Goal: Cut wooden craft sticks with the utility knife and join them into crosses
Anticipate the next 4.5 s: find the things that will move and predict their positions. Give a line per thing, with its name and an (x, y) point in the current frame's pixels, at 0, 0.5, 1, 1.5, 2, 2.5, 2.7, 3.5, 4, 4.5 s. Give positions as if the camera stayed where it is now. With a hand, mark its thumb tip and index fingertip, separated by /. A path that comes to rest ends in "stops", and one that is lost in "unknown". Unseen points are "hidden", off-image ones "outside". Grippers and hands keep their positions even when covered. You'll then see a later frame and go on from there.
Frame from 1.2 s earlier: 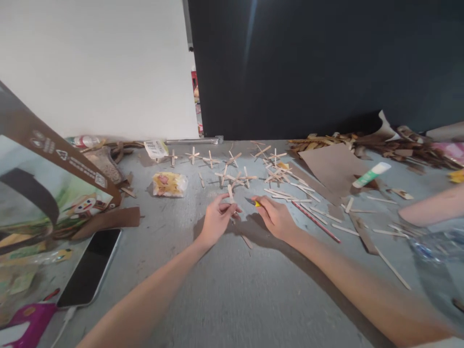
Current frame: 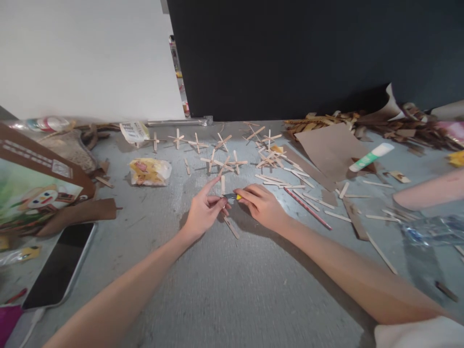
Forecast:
yellow utility knife: (238, 197) (244, 191) (252, 213) (248, 210) (255, 201) (251, 201) (244, 203) (259, 217) stops
short wooden craft stick: (223, 187) (223, 186) (233, 191) (231, 190) (238, 202) (238, 204) (238, 206) (238, 212) stops
left hand: (229, 198)/(220, 177) (228, 197)/(222, 180) (233, 202)/(230, 203) (231, 201)/(229, 199) (234, 205)/(234, 207) (234, 212)/(234, 214) (237, 218)/(234, 213) (242, 224)/(241, 210) stops
right hand: (241, 199)/(230, 194) (246, 193)/(235, 187) (239, 213)/(232, 196) (243, 205)/(231, 193) (247, 198)/(246, 198) (247, 202)/(243, 200) (245, 204)/(240, 202) (262, 221)/(252, 214) stops

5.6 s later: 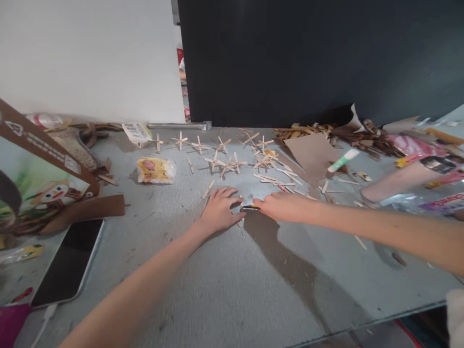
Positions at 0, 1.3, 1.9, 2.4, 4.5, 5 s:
right hand: (264, 208)/(259, 205) (260, 211)/(259, 207) (260, 211)/(259, 207) (258, 213)/(257, 209) (253, 203)/(254, 208) (255, 207)/(254, 211)

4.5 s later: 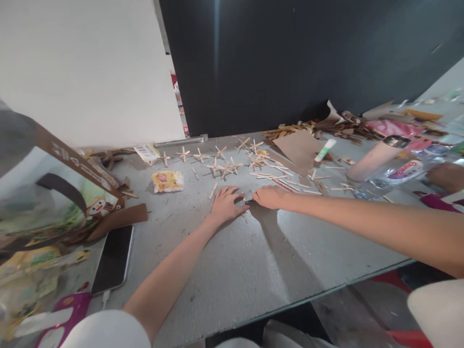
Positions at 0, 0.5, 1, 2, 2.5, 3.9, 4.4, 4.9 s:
yellow utility knife: (252, 199) (252, 202) (253, 202) (253, 202) (252, 202) (262, 185) (265, 184) (261, 188)
short wooden craft stick: (244, 199) (244, 200) (243, 199) (242, 197) (239, 199) (251, 191) (248, 191) (234, 185)
left hand: (247, 208)/(244, 199) (248, 208)/(244, 198) (247, 207)/(244, 193) (244, 208)/(240, 194) (241, 209)/(239, 193) (259, 200)/(249, 186) (258, 197)/(248, 188) (243, 186)/(235, 190)
right hand: (254, 197)/(256, 202) (256, 200)/(256, 205) (256, 198)/(259, 203) (255, 196)/(259, 201) (255, 194)/(260, 201) (252, 196)/(252, 194) (256, 189)/(255, 188) (259, 189)/(254, 186)

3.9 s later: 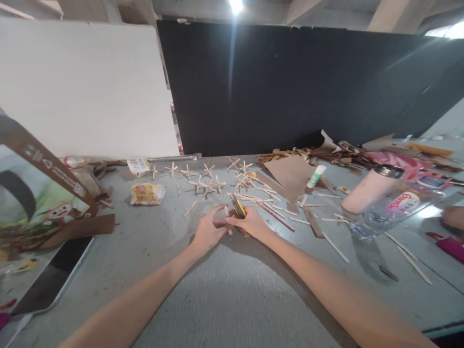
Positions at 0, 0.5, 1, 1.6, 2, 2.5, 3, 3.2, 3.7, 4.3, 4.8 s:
short wooden craft stick: (227, 214) (225, 213) (208, 206) (208, 207) (208, 209) (214, 205) (222, 209) (230, 213) (223, 214) (213, 202) (214, 199)
left hand: (234, 225)/(228, 208) (232, 221)/(227, 211) (217, 207)/(211, 211) (219, 210)/(209, 209) (221, 210)/(210, 211) (224, 211)/(218, 213) (222, 212)/(223, 213) (224, 215)/(226, 219) (226, 211)/(222, 216) (223, 210)/(220, 215) (218, 207)/(218, 210)
right hand: (225, 219)/(230, 217) (231, 212)/(233, 211) (234, 212)/(232, 209) (232, 214)/(231, 216) (231, 214)/(232, 217) (232, 214)/(235, 218) (235, 212)/(238, 216) (239, 209)/(241, 209) (232, 214)/(243, 222) (232, 216)/(235, 219) (238, 212)/(233, 203)

